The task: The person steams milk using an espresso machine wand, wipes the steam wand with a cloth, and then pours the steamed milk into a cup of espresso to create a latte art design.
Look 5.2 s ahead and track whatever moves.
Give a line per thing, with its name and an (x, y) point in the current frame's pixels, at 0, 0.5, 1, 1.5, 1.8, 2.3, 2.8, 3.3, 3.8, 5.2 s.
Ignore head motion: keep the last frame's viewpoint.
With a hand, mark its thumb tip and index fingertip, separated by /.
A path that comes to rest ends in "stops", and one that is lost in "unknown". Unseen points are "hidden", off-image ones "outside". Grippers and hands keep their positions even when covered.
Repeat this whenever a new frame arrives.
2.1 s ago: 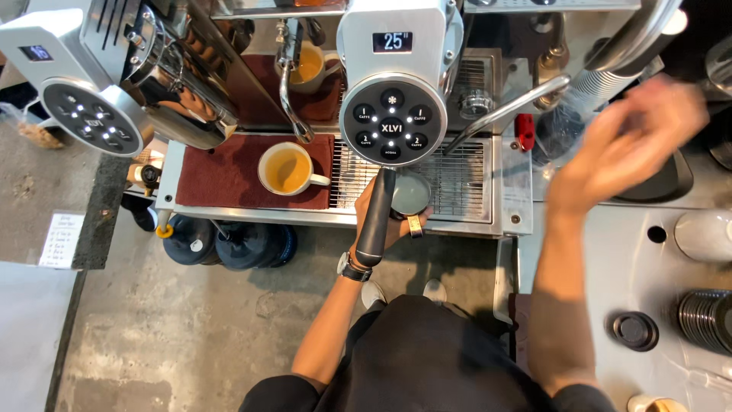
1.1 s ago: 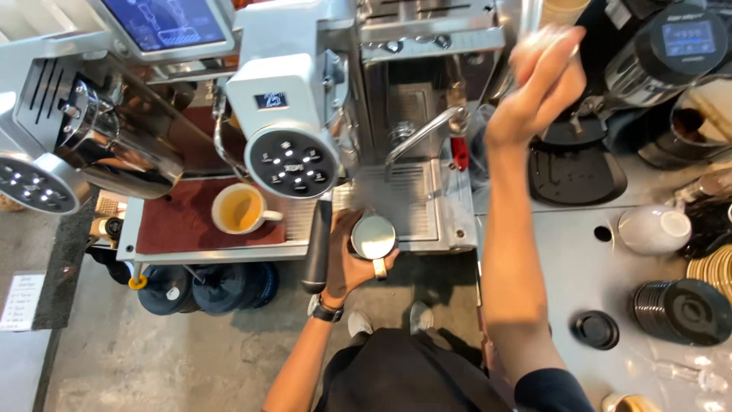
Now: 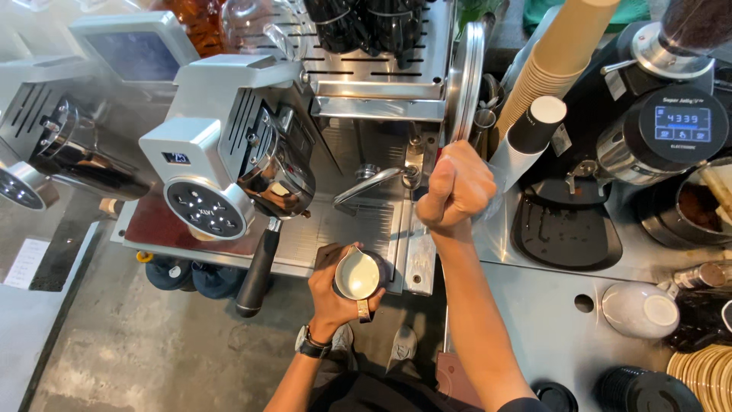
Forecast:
metal milk pitcher: (359, 275) (370, 272) (377, 278) (373, 281) (373, 274) (379, 266) (377, 258) (363, 267) (338, 288) (319, 272)
steam valve wheel with lever: (467, 103) (479, 57) (478, 66) (471, 90) (471, 84) (479, 49) (460, 55) (453, 60) (445, 107) (438, 114)
left hand: (384, 291)/(355, 250) (393, 284)/(364, 243) (399, 292)/(371, 247) (396, 290)/(368, 250) (397, 283)/(369, 246) (401, 276)/(372, 237) (397, 275)/(368, 237) (382, 284)/(363, 239) (357, 308)/(335, 264) (347, 290)/(315, 249)
right hand: (447, 163)/(433, 193) (451, 69)/(457, 133) (453, 93)/(458, 150) (432, 170)/(446, 197) (434, 165)/(448, 196) (442, 66)/(459, 131) (438, 63)/(451, 130) (456, 58)/(461, 135) (414, 170)/(430, 210) (337, 226)/(342, 217)

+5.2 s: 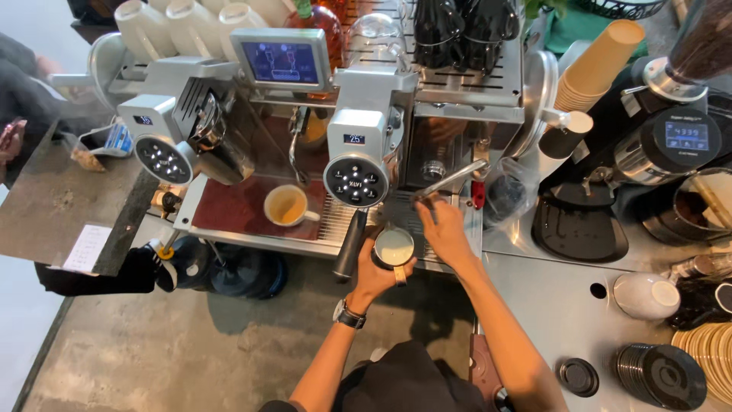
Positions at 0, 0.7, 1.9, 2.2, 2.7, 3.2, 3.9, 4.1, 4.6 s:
metal milk pitcher: (393, 247) (424, 257) (451, 253) stops
chrome steam wand: (450, 181) (465, 195) (464, 193) (465, 193) (466, 190) (465, 196) (466, 192) stops
left hand: (418, 263)/(389, 228) (441, 283)/(426, 235) (474, 281)/(452, 225) (476, 281)/(453, 223) (479, 282)/(456, 221) (478, 277)/(457, 225) stops
right hand: (418, 206)/(421, 199) (455, 206)/(450, 208) (445, 215)/(456, 217) (445, 215)/(456, 217) (447, 215)/(452, 208) (565, 134)/(607, 104) (468, 213)/(468, 201) (452, 214)/(456, 229) (452, 214)/(456, 228)

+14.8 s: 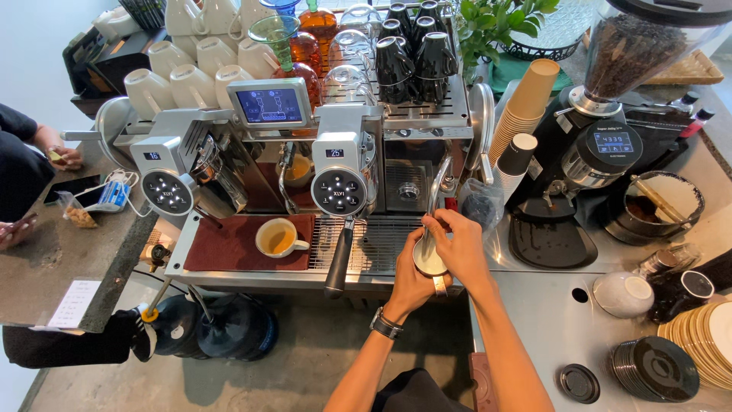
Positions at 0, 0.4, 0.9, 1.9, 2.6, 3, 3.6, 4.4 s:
metal milk pitcher: (431, 255) (431, 255) (432, 255) (432, 256) (433, 257) (431, 258) (428, 261) (420, 268)
left hand: (453, 276)/(433, 232) (454, 276)/(433, 232) (456, 277)/(432, 231) (456, 277)/(430, 233) (456, 278)/(429, 235) (454, 284)/(427, 237) (450, 288)/(422, 239) (440, 293)/(414, 248)
right hand: (422, 218)/(432, 228) (424, 218)/(434, 228) (424, 218)/(432, 228) (490, 174)/(476, 180) (450, 180)/(448, 187) (426, 213)/(423, 207) (426, 213)/(425, 203) (423, 226)/(421, 211)

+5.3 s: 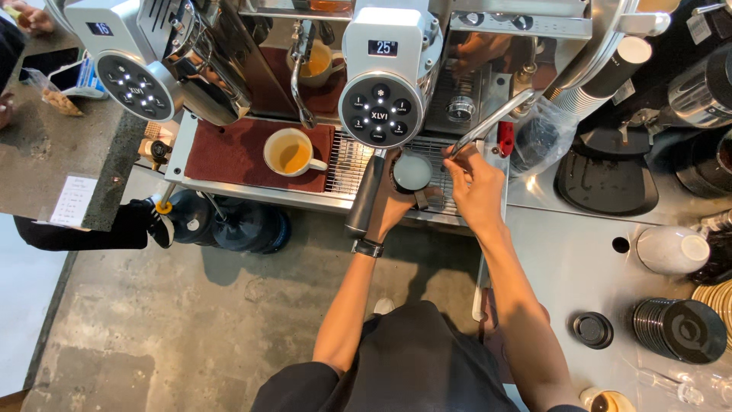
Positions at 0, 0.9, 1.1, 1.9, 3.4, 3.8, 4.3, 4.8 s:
chrome steam wand: (489, 121) (471, 139) (471, 139) (471, 139) (471, 139) (485, 128) (503, 144) (488, 147)
white espresso cup: (288, 152) (288, 152) (288, 152) (299, 147) (316, 145) stops
dark red cloth: (245, 154) (245, 154) (245, 154) (307, 187) (432, 246) (439, 187) (464, 220) (470, 244)
left hand: (442, 193)/(408, 152) (327, 213)/(306, 206) (303, 187)/(250, 161) (299, 173)/(275, 116) (359, 225)/(357, 219) (410, 220)/(409, 214) (448, 236)/(451, 231) (452, 229)/(460, 223)
right hand: (447, 161)/(449, 156) (382, 224)/(385, 224) (316, 211)/(316, 201) (327, 212)/(335, 204) (466, 236)/(466, 243) (451, 173)/(463, 166) (486, 196)/(470, 193) (498, 208)/(469, 209)

